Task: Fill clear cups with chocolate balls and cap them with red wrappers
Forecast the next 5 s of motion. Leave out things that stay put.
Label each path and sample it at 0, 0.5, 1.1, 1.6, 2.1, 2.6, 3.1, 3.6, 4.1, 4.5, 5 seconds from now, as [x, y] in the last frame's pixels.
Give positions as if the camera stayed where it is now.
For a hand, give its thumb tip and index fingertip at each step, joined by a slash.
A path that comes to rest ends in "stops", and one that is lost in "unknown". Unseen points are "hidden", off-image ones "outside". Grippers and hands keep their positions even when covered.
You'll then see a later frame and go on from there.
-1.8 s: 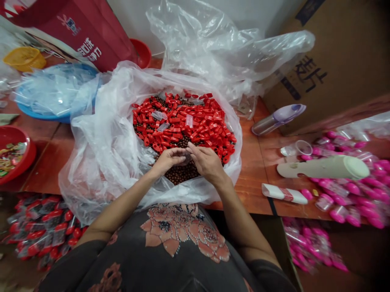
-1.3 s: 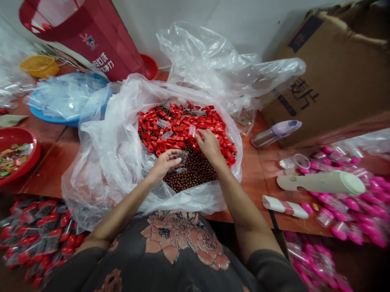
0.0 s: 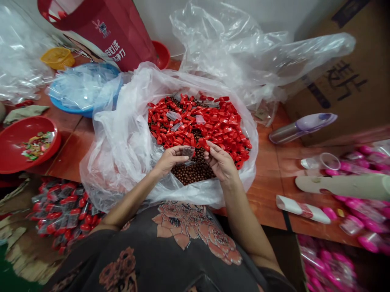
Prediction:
clear plastic cup: [188, 152] [193, 158] [193, 163] [193, 167] [196, 167] [195, 171] [196, 166] [200, 171] [191, 178] [193, 174] [164, 175]
red cap: [207, 149] [202, 152] [198, 157] [198, 164] [200, 164] [198, 169] [200, 163] [204, 164] [192, 171] [196, 166] [165, 167]
left hand: [190, 159]/[191, 148] [192, 161]/[194, 153] [194, 166]/[198, 158] [193, 172]/[198, 159] [194, 172]/[201, 159] [192, 174]/[202, 166] [195, 169]/[200, 159] [200, 168]/[200, 153] [193, 163]/[200, 157] [191, 157]/[202, 172] [164, 161]/[168, 160]
right hand: [209, 149]/[206, 142] [208, 155]/[204, 147] [203, 166]/[198, 155] [208, 172]/[198, 164] [204, 170]/[199, 160] [204, 174]/[196, 165] [207, 166]/[207, 160] [194, 176]/[201, 159] [188, 184]/[189, 168] [190, 181]/[194, 162] [176, 184]/[176, 161]

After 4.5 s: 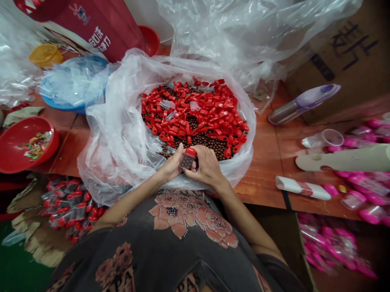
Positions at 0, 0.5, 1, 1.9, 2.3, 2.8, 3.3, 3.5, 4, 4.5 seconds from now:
clear plastic cup: [188, 161] [159, 163] hidden hidden hidden hidden hidden hidden hidden hidden
red cap: [191, 152] [160, 156] hidden hidden hidden hidden hidden hidden hidden hidden
clear plastic cup: [171, 115] [171, 115] [171, 115] [180, 146] [199, 143] [207, 138] [203, 142] [199, 144] [212, 141] [211, 143]
red cap: hidden hidden hidden [212, 132] [223, 151] [224, 151] [223, 146] [220, 144] [230, 152] [224, 141]
left hand: [185, 144]/[197, 158] [157, 149]/[163, 149] [68, 159]/[71, 156] [178, 144]/[182, 143] [197, 142]/[200, 140] [210, 144]/[210, 136] [202, 148]/[205, 140] [198, 149]/[201, 144] [212, 145]/[213, 140] [208, 148]/[212, 142]
right hand: [185, 167]/[189, 149] [172, 171]/[170, 149] [191, 125]/[188, 126] [211, 131]/[210, 125] [223, 144]/[227, 144] [228, 148]/[236, 142] [221, 148]/[223, 141] [219, 147]/[222, 140] [232, 150]/[235, 145] [225, 147]/[226, 137]

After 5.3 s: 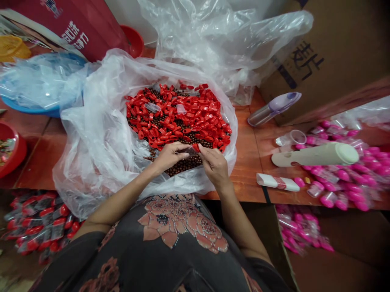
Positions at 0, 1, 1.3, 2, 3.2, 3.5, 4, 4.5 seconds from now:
clear plastic cup: [190, 151] [190, 155] [191, 156] [188, 155] [62, 130] [57, 157] [101, 163] [163, 152]
red cap: [196, 148] [193, 149] [195, 151] [194, 152] [61, 123] [50, 147] [98, 152] [164, 144]
left hand: [188, 155]/[193, 148] [193, 154]/[196, 144] [193, 156]/[195, 143] [192, 147]/[196, 145] [54, 120]/[67, 118] [32, 138]/[59, 138] [96, 144]/[108, 136] [166, 159]/[161, 136]
right hand: [202, 155]/[196, 144] [199, 156]/[195, 148] [199, 158]/[195, 149] [198, 153]/[201, 143] [178, 151]/[177, 131] [170, 145]/[167, 131] [150, 164]/[143, 145] [162, 163]/[163, 139]

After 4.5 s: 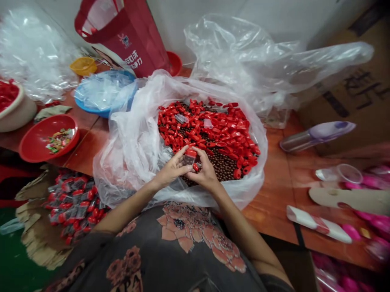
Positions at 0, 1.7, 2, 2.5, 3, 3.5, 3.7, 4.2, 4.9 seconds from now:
clear plastic cup: [208, 122] [208, 122] [210, 121] [199, 159] [210, 153] [215, 154] [216, 153] [214, 152] [199, 154]
red cap: hidden hidden hidden hidden [215, 152] [216, 155] [216, 153] [209, 151] [203, 150]
left hand: [192, 167]/[189, 144] [189, 123]/[199, 122] [209, 124]/[212, 125] [201, 157]/[198, 159] [214, 156]/[212, 155] [217, 158]/[218, 156] [220, 158]/[218, 154] [216, 156]/[215, 149] [206, 161]/[206, 157]
right hand: [186, 170]/[191, 147] [214, 155]/[210, 144] [222, 157]/[216, 154] [218, 155]/[210, 145] [241, 166]/[234, 154] [241, 169]/[236, 156] [240, 164]/[235, 154] [235, 151]/[230, 143] [201, 146]/[200, 139]

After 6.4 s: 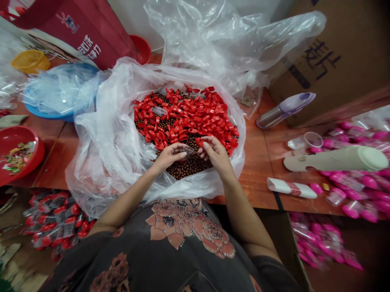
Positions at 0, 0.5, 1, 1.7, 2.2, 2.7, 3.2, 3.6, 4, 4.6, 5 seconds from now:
clear plastic cup: [188, 151] [187, 152] [188, 153] [193, 155] [194, 153] [192, 155] [189, 156] [190, 158] [188, 162] [180, 163] [150, 153]
red cap: [199, 142] [196, 143] [200, 144] [201, 148] [202, 149] [196, 151] [194, 153] [194, 152] [190, 153] [181, 156] [150, 143]
left hand: [186, 154]/[188, 147] [185, 154]/[186, 148] [187, 156]/[188, 149] [191, 160]/[193, 153] [192, 159]/[195, 150] [195, 159]/[198, 149] [195, 158]/[196, 150] [196, 159]/[193, 142] [185, 144]/[196, 151] [180, 146]/[189, 150] [137, 133]/[151, 136]
right hand: [204, 144]/[199, 139] [195, 149]/[196, 149] [198, 144]/[192, 142] [201, 158]/[199, 158] [204, 156]/[202, 138] [200, 157]/[194, 145] [204, 154]/[207, 141] [187, 167]/[194, 144] [182, 167]/[187, 148] [174, 168]/[178, 153] [172, 166]/[176, 144]

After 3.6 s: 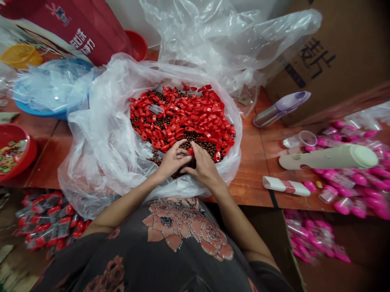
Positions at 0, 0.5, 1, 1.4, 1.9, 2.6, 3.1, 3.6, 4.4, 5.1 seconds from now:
clear plastic cup: [186, 157] [185, 160] [177, 162] [146, 151] [120, 150] [81, 148] stops
red cap: [190, 151] [187, 151] [177, 155] [146, 142] [118, 144] [77, 148] stops
clear plastic cup: [156, 109] [156, 109] [156, 109] [156, 109] [156, 109] [157, 106] [153, 108] [157, 102] [195, 140] [200, 140]
left hand: [192, 157]/[189, 141] [180, 143]/[192, 150] [176, 144]/[185, 148] [131, 131]/[146, 134] unknown
right hand: [183, 166]/[190, 142] [178, 165]/[183, 146] [170, 167]/[174, 152] [168, 164]/[172, 142] [175, 159]/[173, 152] [189, 159]/[184, 155] [188, 159]/[183, 155] [208, 153]/[202, 148] [218, 149]/[215, 147] [214, 152]/[212, 141]

